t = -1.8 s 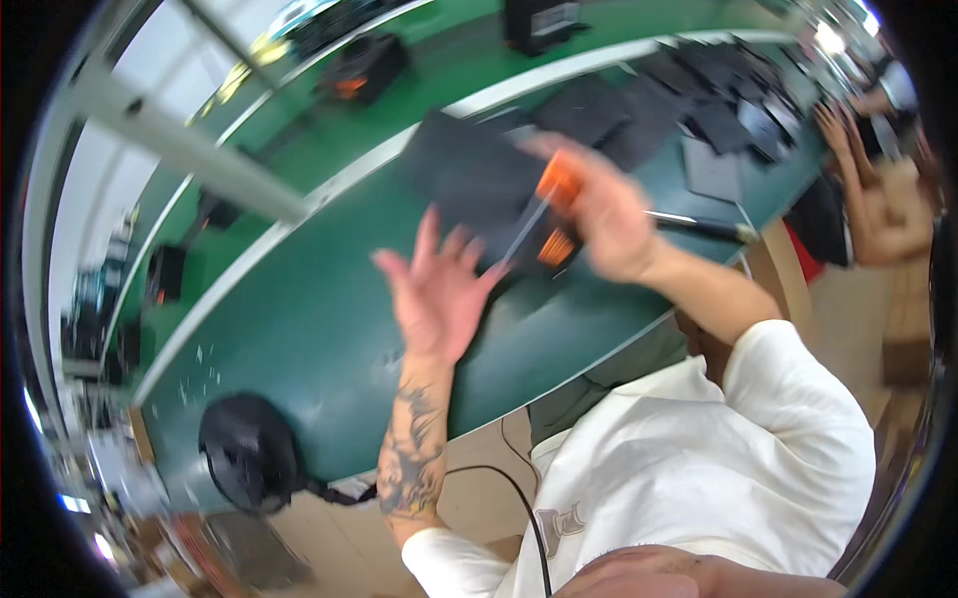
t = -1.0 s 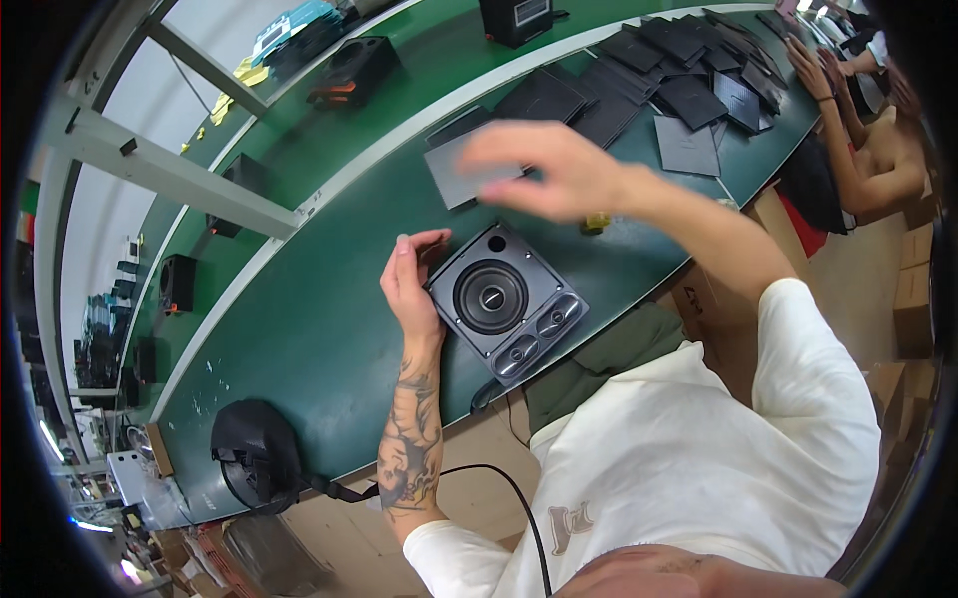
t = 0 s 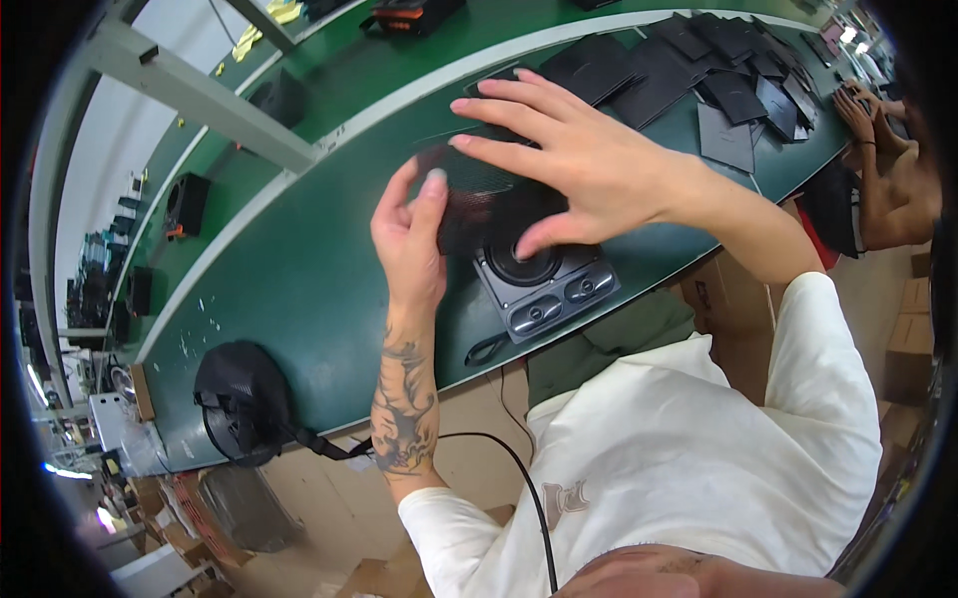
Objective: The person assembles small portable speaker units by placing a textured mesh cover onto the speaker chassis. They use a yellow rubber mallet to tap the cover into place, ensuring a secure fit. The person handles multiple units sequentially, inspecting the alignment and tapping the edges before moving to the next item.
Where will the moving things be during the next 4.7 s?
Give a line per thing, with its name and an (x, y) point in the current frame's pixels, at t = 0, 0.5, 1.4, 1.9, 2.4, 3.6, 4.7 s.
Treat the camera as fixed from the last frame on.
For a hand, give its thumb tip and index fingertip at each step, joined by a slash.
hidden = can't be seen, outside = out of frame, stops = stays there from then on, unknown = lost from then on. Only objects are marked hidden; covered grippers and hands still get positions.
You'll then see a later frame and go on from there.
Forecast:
black mesh speaker cover: (491, 202) (498, 209) (538, 236) (525, 240) stops
left hand: (435, 180)/(442, 152) (440, 187)/(457, 154) (433, 176)/(445, 234) (494, 208)/(479, 270) (492, 209)/(482, 269) (514, 271)/(498, 286) (493, 291)/(480, 320)
right hand: (530, 245)/(471, 146) (540, 248)/(456, 174) (608, 257)/(514, 211) (583, 254)/(503, 221) (583, 258)/(501, 225) (583, 268)/(513, 245) (562, 265)/(516, 217)

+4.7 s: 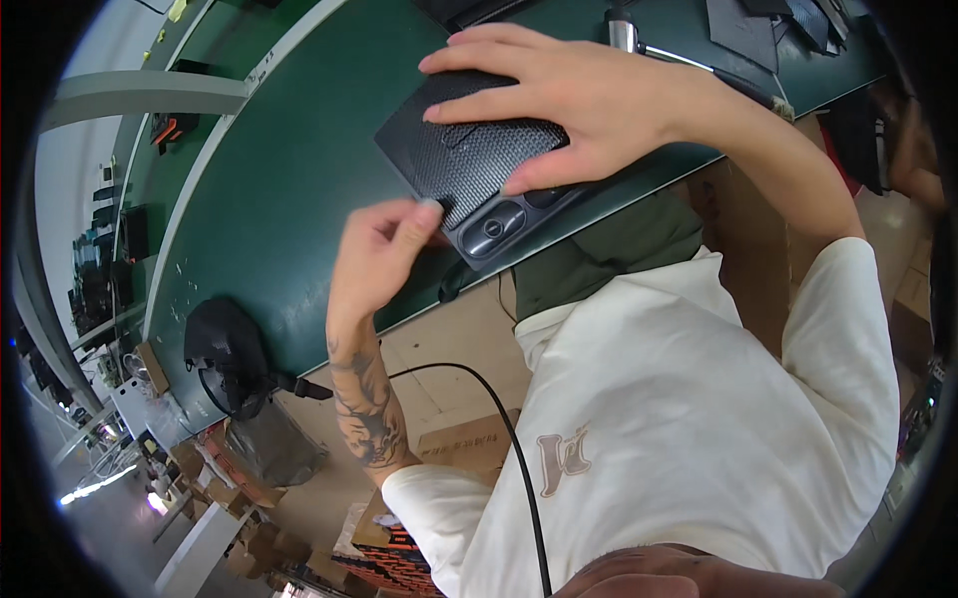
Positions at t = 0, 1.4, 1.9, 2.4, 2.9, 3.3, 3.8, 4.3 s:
black speaker with orange trim: (479, 167) (482, 154) (459, 129) (479, 120) (483, 112) (486, 126) (479, 114) (484, 111)
black mesh speaker cover: (472, 149) (465, 129) (472, 183) (490, 177) (486, 176) (488, 174) (481, 164) (490, 172)
left hand: (440, 210)/(436, 241) (461, 181)/(370, 106) (490, 189)/(378, 119) (444, 186)/(352, 115) (438, 197)/(348, 118) (444, 191)/(347, 116) (438, 195)/(366, 119) (457, 198)/(413, 132)
right hand: (523, 173)/(454, 119) (509, 149)/(503, 22) (556, 155)/(456, 136) (515, 164)/(513, 44) (512, 168)/(553, 12) (502, 171)/outside (511, 160)/(524, 4) (522, 172)/(516, 49)

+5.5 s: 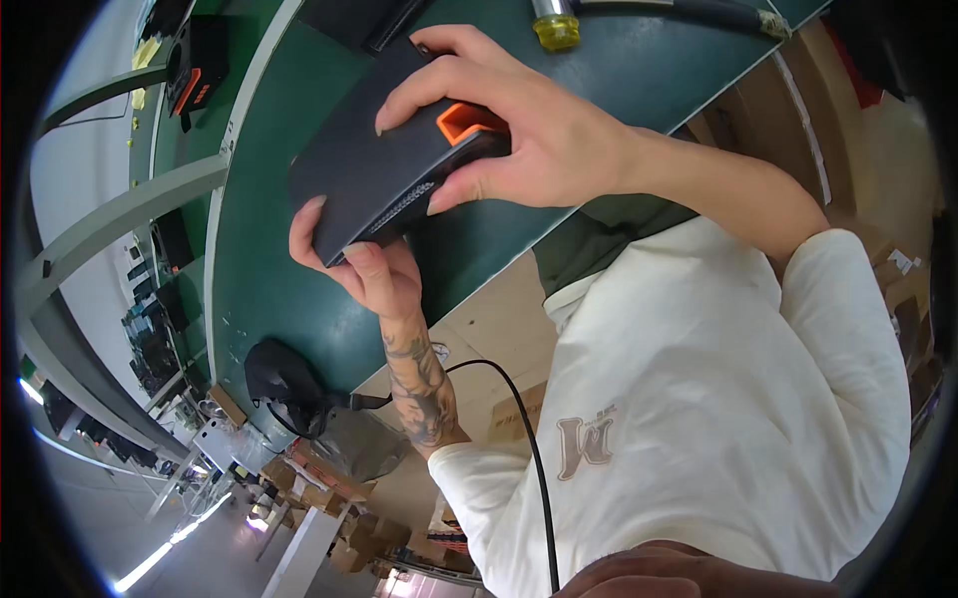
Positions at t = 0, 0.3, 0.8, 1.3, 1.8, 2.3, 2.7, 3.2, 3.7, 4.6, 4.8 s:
black speaker with orange trim: (392, 157) (373, 154) (399, 175) (409, 157) (404, 153) (411, 158) (411, 155) (408, 142) (413, 151) (406, 138) (405, 138)
black mesh speaker cover: (401, 209) (381, 217) (394, 215) (398, 176) (395, 170) (405, 168) (404, 163) (402, 152) (418, 164) (391, 144) (394, 145)
yellow-tipped rubber mallet: (644, 7) (644, 7) (644, 7) outside (304, 71) (262, 193) (272, 180) (277, 109) (315, 210) (423, 212) (438, 204)
left hand: (344, 252)/(300, 201) (328, 251)/(288, 197) (291, 217)/(290, 178) (333, 198)/(325, 156) (340, 191)/(329, 156) (345, 184)/(325, 149) (348, 179)/(330, 142) (331, 176)/(337, 143) (320, 183)/(335, 147) stops
right hand: (451, 198)/(390, 126) (417, 186)/(354, 109) (418, 143)/(383, 69) (617, 3)/outside (322, 80)/(320, 63) (279, 177)/(284, 156) (291, 156)/(285, 146) (307, 86)/(285, 83) (350, 183)/(316, 177) (471, 193)/(382, 222) (484, 178)/(399, 199)

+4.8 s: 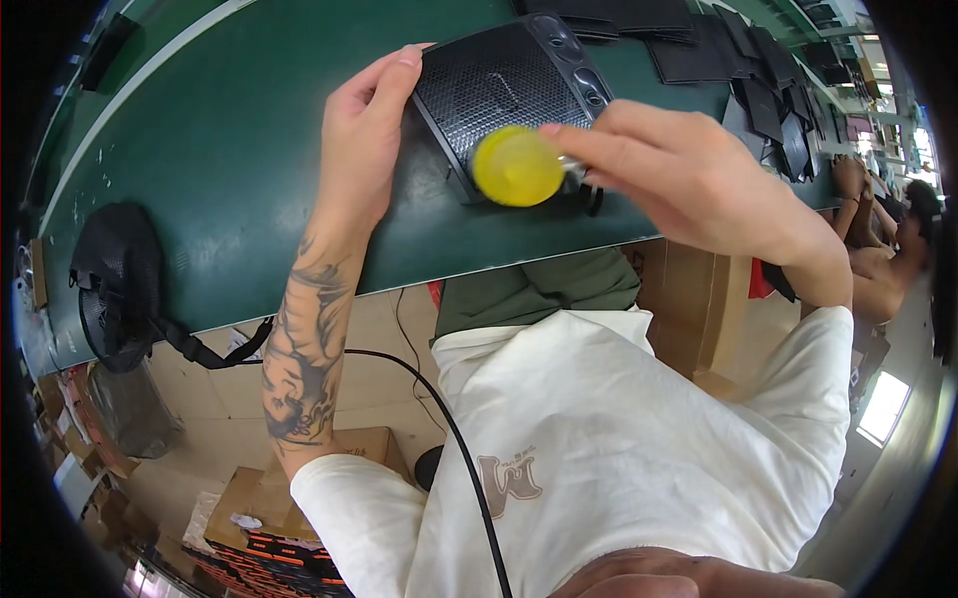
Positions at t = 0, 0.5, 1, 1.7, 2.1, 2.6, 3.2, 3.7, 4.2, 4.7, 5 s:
black speaker with orange trim: (509, 102) (517, 109) (498, 121) (511, 108) (523, 111) (523, 130) (536, 53) (608, 8) outside outside outside
black mesh speaker cover: (494, 99) (502, 113) (483, 121) (496, 111) (508, 110) (594, 135) (578, 96) hidden hidden hidden hidden
yellow-tipped rubber mallet: (587, 164) (667, 107) (627, 58) (704, 125) (682, 136) (689, 154) stops
left hand: (411, 54)/(438, 51) (420, 54)/(442, 51) (397, 63)/(421, 57) (412, 66)/(423, 48) (492, 210)/(434, 53) (538, 244)/(511, 1) (538, 124)/outside (592, 89)/outside (434, 82)/(435, 35) (451, 96)/(471, 79) (452, 103)/(473, 89)
right hand: (607, 177)/(554, 135) (674, 126)/(651, 85) (636, 74)/(608, 39) (693, 141)/(678, 98) (687, 146)/(684, 113) (559, 262)/(593, 128) (590, 263)/(567, 201) (570, 118)/outside unknown

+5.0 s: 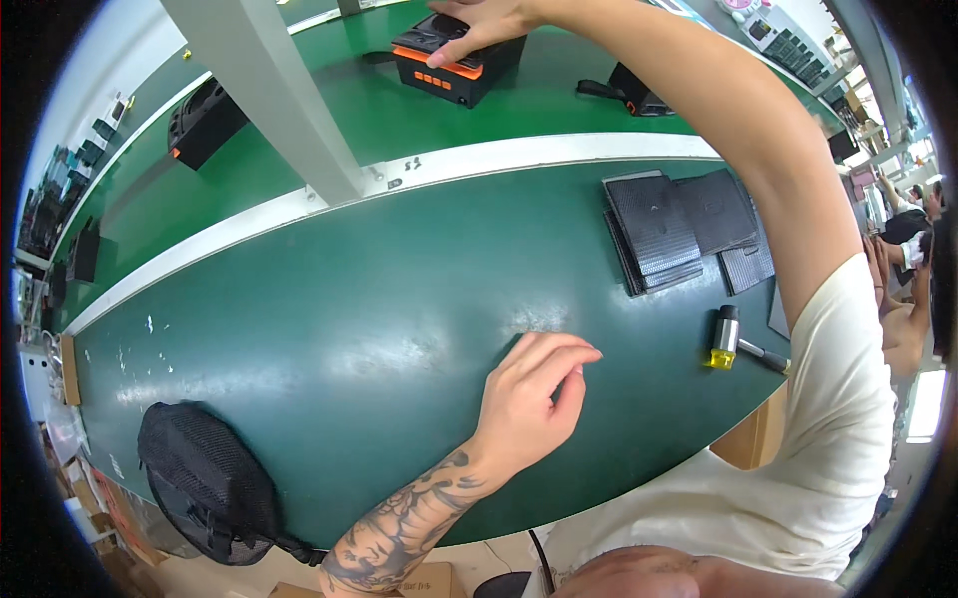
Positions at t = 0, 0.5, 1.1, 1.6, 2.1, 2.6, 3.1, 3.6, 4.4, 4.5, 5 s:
black speaker with orange trim: (458, 57) (621, 120) (673, 428) (674, 423) (703, 511) (703, 511) (703, 511) (703, 511) (674, 442) stops
black mesh speaker cover: (654, 224) (654, 224) (654, 224) (677, 245) (691, 473) (653, 434) (660, 442) (654, 446) (669, 415) stops
left hand: (572, 367)/(593, 356) (523, 348)/(523, 312) (612, 381)/(618, 328) (618, 373)/(624, 329) (624, 431)/(598, 301) (608, 461)/(603, 354) (611, 472)/(619, 373) (596, 434)/(613, 381) (627, 405)/(597, 448) (630, 407)/(599, 448) (636, 404)/(596, 450)
right hand: (439, 61)/(451, 17) (583, 158)/outside (689, 334)/(687, 224) (669, 251)/(673, 163) (689, 487)/(685, 529) (684, 460)/(699, 445) (685, 465)/(700, 449) (684, 461)/(678, 466) (710, 438)/(671, 428) stops

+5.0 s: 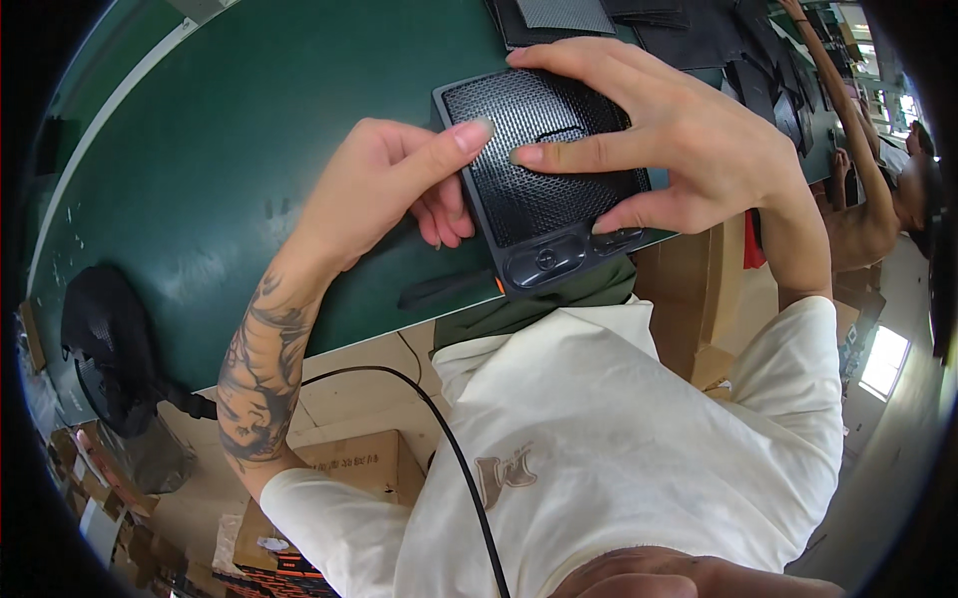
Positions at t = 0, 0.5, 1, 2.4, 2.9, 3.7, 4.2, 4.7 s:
yellow-tipped rubber mallet: (654, 83) (654, 83) (654, 83) (654, 83) (654, 83) (654, 83) (654, 83) (668, 133)
black speaker with orange trim: (542, 176) (542, 180) (538, 184) (560, 186) (608, 196) (581, 177) (586, 169) (513, 185)
black mesh speaker cover: (539, 155) (539, 160) (531, 159) (526, 245) (566, 277) (548, 250) (540, 236) (475, 194)
left hand: (479, 121)/(453, 209) (474, 128)/(447, 211) (492, 257)/(454, 274) (514, 277)/(368, 140) (533, 277)/(387, 127) (536, 280)/(460, 138) (496, 253)/(451, 152) (387, 163)/(387, 129)
right hand: (619, 215)/(535, 157) (611, 223)/(529, 164) (578, 208)/(523, 149) (598, 233)/(635, 128) (571, 253)/(642, 96) (572, 251)/(620, 112) (579, 226)/(607, 101) (664, 143)/(663, 107)

